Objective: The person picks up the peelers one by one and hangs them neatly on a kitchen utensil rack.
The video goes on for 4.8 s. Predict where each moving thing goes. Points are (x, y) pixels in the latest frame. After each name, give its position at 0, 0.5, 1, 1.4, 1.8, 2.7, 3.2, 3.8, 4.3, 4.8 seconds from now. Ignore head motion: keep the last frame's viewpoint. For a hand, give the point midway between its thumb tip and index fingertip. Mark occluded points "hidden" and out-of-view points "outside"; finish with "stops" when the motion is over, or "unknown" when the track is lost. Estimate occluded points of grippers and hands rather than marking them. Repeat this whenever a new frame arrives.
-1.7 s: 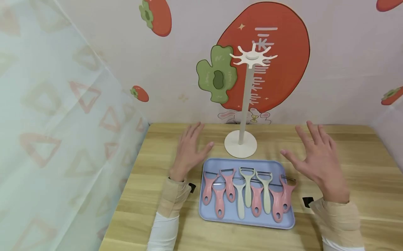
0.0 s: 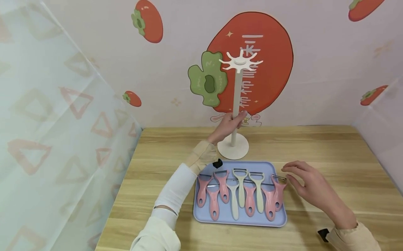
pink peeler: (279, 192) (278, 195) (277, 196) (278, 197) (284, 195) (294, 146) (286, 126) (279, 104) (276, 89) (268, 78)
right hand: (283, 176) (276, 191) (274, 196) (277, 195) (285, 193) (289, 146) (285, 128) (277, 105) (275, 87) (268, 77)

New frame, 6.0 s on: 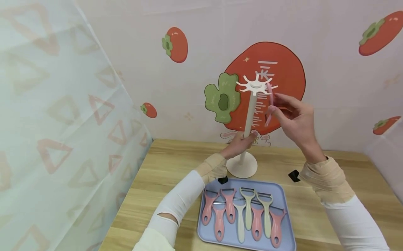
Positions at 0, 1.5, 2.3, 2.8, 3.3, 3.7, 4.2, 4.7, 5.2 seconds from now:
pink peeler: (276, 227) (276, 227) (276, 227) (277, 227) (277, 228) (278, 229) (281, 226) (281, 223) (279, 198)
right hand: (271, 101) (271, 146) (273, 201) (276, 219) (273, 223) (271, 223) (276, 222) (278, 220) (279, 202)

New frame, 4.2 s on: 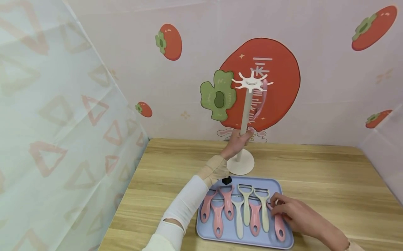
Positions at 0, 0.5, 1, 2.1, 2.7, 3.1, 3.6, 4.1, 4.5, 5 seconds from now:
pink peeler: (278, 222) (278, 218) (276, 194) (284, 139) (283, 118) (276, 111) (269, 107) (264, 105) stops
right hand: (273, 218) (275, 215) (276, 198) (282, 141) (280, 119) (274, 110) (267, 106) (262, 105) (259, 104) (258, 106)

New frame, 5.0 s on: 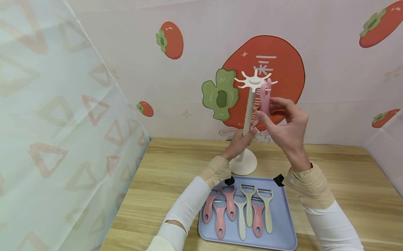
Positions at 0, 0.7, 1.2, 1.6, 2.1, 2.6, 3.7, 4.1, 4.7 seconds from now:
cream peeler: (268, 211) (268, 211) (268, 211) (268, 211) (268, 211) (268, 211) (272, 208) (276, 204) (282, 183)
right hand: (262, 106) (262, 111) (268, 136) (271, 161) (269, 188) (266, 200) (266, 202) (270, 200) (277, 182)

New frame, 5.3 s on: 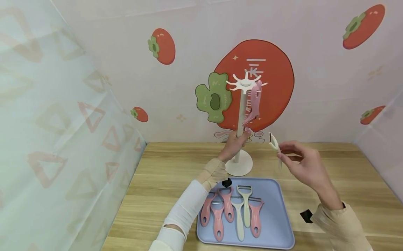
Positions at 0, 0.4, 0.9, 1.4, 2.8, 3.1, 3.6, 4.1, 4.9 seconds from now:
cream peeler: (278, 150) (277, 137) (280, 120) (279, 108) (263, 92) (262, 95) (261, 97) (260, 100) hidden
right hand: (277, 153) (275, 139) (278, 122) (278, 108) (263, 86) (261, 88) (259, 90) (259, 92) (264, 118)

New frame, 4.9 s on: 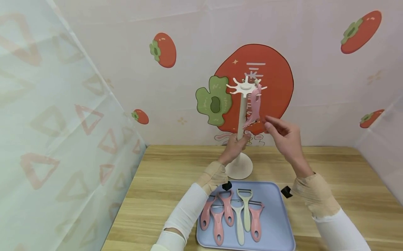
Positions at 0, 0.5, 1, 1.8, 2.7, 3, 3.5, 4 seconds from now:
pink peeler: (256, 222) (256, 222) (256, 222) (256, 223) (257, 225) (259, 224) (271, 194) (280, 149)
right hand: (264, 121) (263, 156) (256, 196) (249, 219) (252, 224) (255, 224) (266, 196) (274, 150)

